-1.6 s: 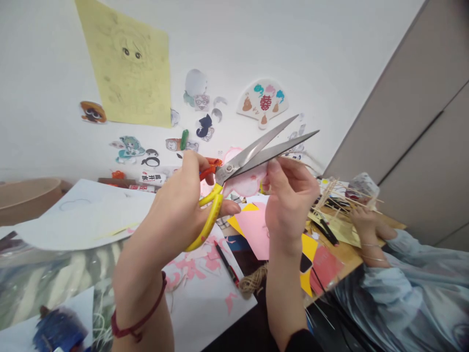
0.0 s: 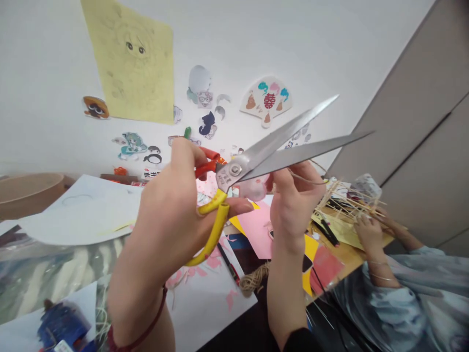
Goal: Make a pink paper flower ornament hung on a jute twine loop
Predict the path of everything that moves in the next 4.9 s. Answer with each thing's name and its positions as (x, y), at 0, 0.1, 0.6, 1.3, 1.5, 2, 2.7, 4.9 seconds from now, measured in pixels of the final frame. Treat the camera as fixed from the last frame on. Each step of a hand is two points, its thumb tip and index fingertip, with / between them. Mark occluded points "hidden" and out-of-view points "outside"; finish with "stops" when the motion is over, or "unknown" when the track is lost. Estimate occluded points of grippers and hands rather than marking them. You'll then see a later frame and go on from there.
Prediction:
scissors with yellow and red handles: (234, 171) (243, 174) (248, 179) (247, 183) (248, 184) (241, 178) (240, 177) (204, 169)
pink paper flower with twine loop: (251, 185) (265, 188) (268, 194) (265, 197) (267, 201) (265, 203) (254, 193) (256, 185)
left hand: (245, 194)/(206, 167) (247, 197)/(216, 174) (252, 198)/(222, 180) (243, 202)/(218, 189) (243, 202)/(218, 191) (236, 196)/(210, 189) (246, 194)/(223, 186) (208, 171)/(205, 196)
right hand: (273, 161)/(275, 165) (283, 161)/(284, 166) (290, 167)/(290, 169) (287, 172)/(287, 173) (286, 174)/(287, 171) (280, 170)/(282, 169) (267, 169)/(270, 163) (266, 164)/(267, 168)

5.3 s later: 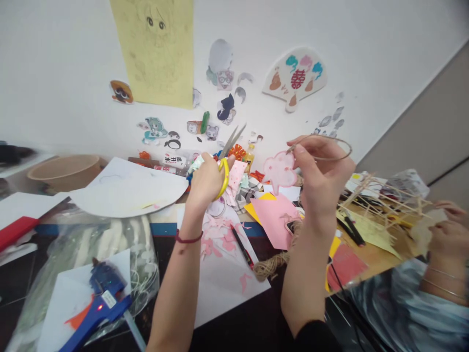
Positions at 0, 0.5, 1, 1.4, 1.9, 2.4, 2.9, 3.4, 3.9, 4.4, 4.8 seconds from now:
scissors with yellow and red handles: (222, 156) (258, 152) (262, 158) (263, 159) (262, 161) (262, 134) (240, 119) (260, 131) (278, 152) stops
pink paper flower with twine loop: (281, 170) (278, 177) (275, 178) (276, 180) (276, 182) (274, 185) (272, 167) (278, 176) (292, 174) stops
left hand: (235, 150)/(220, 164) (263, 173)/(240, 161) (259, 182)/(243, 165) (259, 182)/(241, 167) (262, 184)/(237, 170) (281, 155)/(253, 154) (278, 142)/(243, 140) (290, 152)/(250, 148) (287, 173)/(259, 154) (284, 172)/(261, 161) (290, 173)/(257, 163)
right hand: (294, 147)/(295, 150) (293, 151)/(294, 153) (288, 155)/(292, 141) (290, 155)/(293, 143) (291, 156)/(292, 142) (284, 155)/(284, 159) (278, 157)/(278, 144) (285, 146)/(286, 147) (312, 142)/(313, 139) stops

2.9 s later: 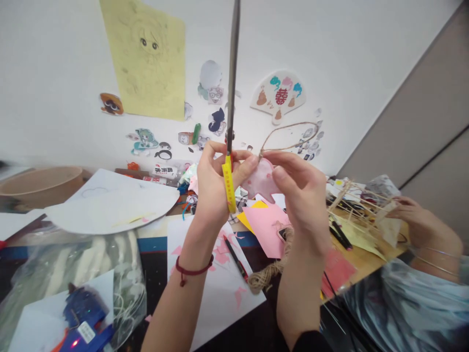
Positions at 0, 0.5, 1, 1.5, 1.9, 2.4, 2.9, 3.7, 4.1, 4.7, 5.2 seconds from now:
scissors with yellow and red handles: (229, 135) (248, 146) (266, 164) (270, 164) (268, 165) (262, 164) (265, 166) (263, 167) (249, 157) (257, 167) (257, 169)
pink paper flower with twine loop: (260, 178) (267, 187) (279, 184) (280, 184) (280, 183) (280, 181) (280, 182) (280, 183) (279, 188) (276, 191) (275, 193)
left hand: (264, 156)/(233, 153) (276, 165)/(240, 161) (275, 183)/(248, 166) (272, 182)/(251, 172) (278, 183)/(247, 175) (268, 180)/(246, 174) (274, 183)/(248, 176) (272, 185)/(246, 181) (259, 178)/(240, 171) (263, 187)/(241, 176) (264, 188)/(241, 178)
right hand: (265, 169)/(264, 158) (271, 159)/(272, 160) (294, 156)/(294, 153) (294, 156)/(298, 153) (293, 154)/(296, 154) (296, 154)/(295, 154) (291, 155)/(293, 154) (289, 157)/(291, 157) (290, 158)/(287, 159) (283, 165)/(282, 157) (281, 166)/(279, 157)

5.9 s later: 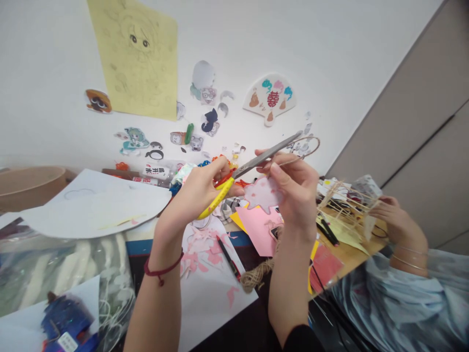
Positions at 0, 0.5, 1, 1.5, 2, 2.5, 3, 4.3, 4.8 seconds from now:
scissors with yellow and red handles: (242, 170) (240, 167) (241, 168) (240, 168) (238, 168) (225, 146) (225, 147) (223, 150) (227, 149)
pink paper flower with twine loop: (264, 193) (256, 194) (255, 196) (255, 196) (255, 196) (243, 191) (237, 194) (228, 201) (230, 197)
left hand: (241, 188)/(221, 181) (245, 186)/(226, 176) (246, 186)/(225, 176) (243, 186)/(223, 180) (244, 186)/(219, 182) (253, 169)/(224, 159) (248, 174)/(224, 161) (247, 182)/(219, 162) (251, 179)/(220, 162)
right hand: (269, 166)/(269, 168) (258, 168)/(255, 163) (256, 170)/(254, 167) (257, 171)/(255, 172) (256, 170)/(258, 174) (247, 165)/(248, 167) (240, 161)/(242, 163) (238, 166)/(239, 170) (238, 165)/(243, 167)

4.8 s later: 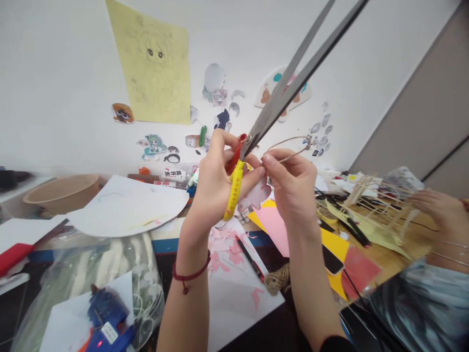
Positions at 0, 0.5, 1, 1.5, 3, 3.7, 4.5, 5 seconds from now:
scissors with yellow and red handles: (250, 142) (254, 159) (265, 164) (263, 165) (255, 170) (253, 171) (259, 142) (259, 141)
pink paper flower with twine loop: (255, 192) (273, 184) (276, 187) (274, 189) (269, 197) (271, 200) (265, 194) (264, 187)
left hand: (278, 171)/(242, 156) (267, 187)/(241, 167) (278, 187)/(246, 171) (276, 188)/(243, 173) (266, 193)/(233, 179) (259, 193)/(227, 182) (276, 170)/(242, 164) (282, 164)/(243, 160)
right hand: (262, 158)/(266, 160) (291, 149)/(295, 151) (291, 154)/(294, 148) (288, 155)/(293, 154) (279, 164)/(277, 158) (281, 165)/(278, 159) (275, 158)/(278, 159) (279, 152)/(279, 155)

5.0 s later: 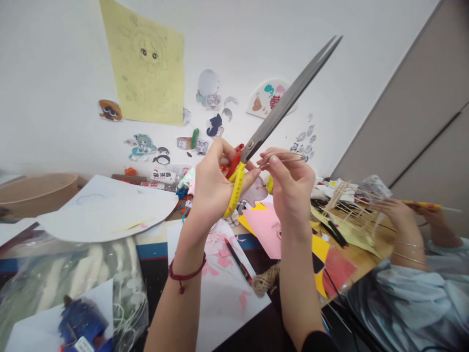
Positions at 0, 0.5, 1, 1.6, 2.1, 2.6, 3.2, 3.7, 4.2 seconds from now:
scissors with yellow and red handles: (250, 148) (253, 146) (255, 156) (262, 170) (264, 169) (261, 170) (256, 167) (255, 168) (252, 170)
pink paper flower with twine loop: (254, 191) (253, 192) (273, 216) (274, 212) (273, 204) (272, 203) (262, 204) (261, 208) (258, 209)
left hand: (270, 170)/(235, 165) (270, 170)/(235, 166) (264, 184)/(234, 164) (271, 197)/(246, 177) (277, 191)/(245, 178) (269, 193)/(240, 181) (263, 189)/(241, 174) (260, 186)/(238, 177) (256, 191)/(230, 180)
right hand: (268, 159)/(268, 161) (279, 159)/(281, 158) (288, 157)/(288, 162) (297, 157)/(299, 155) (298, 155)/(305, 154) (295, 157)/(305, 154) (280, 159)/(282, 156) (280, 160)/(283, 159) (278, 164)/(281, 156)

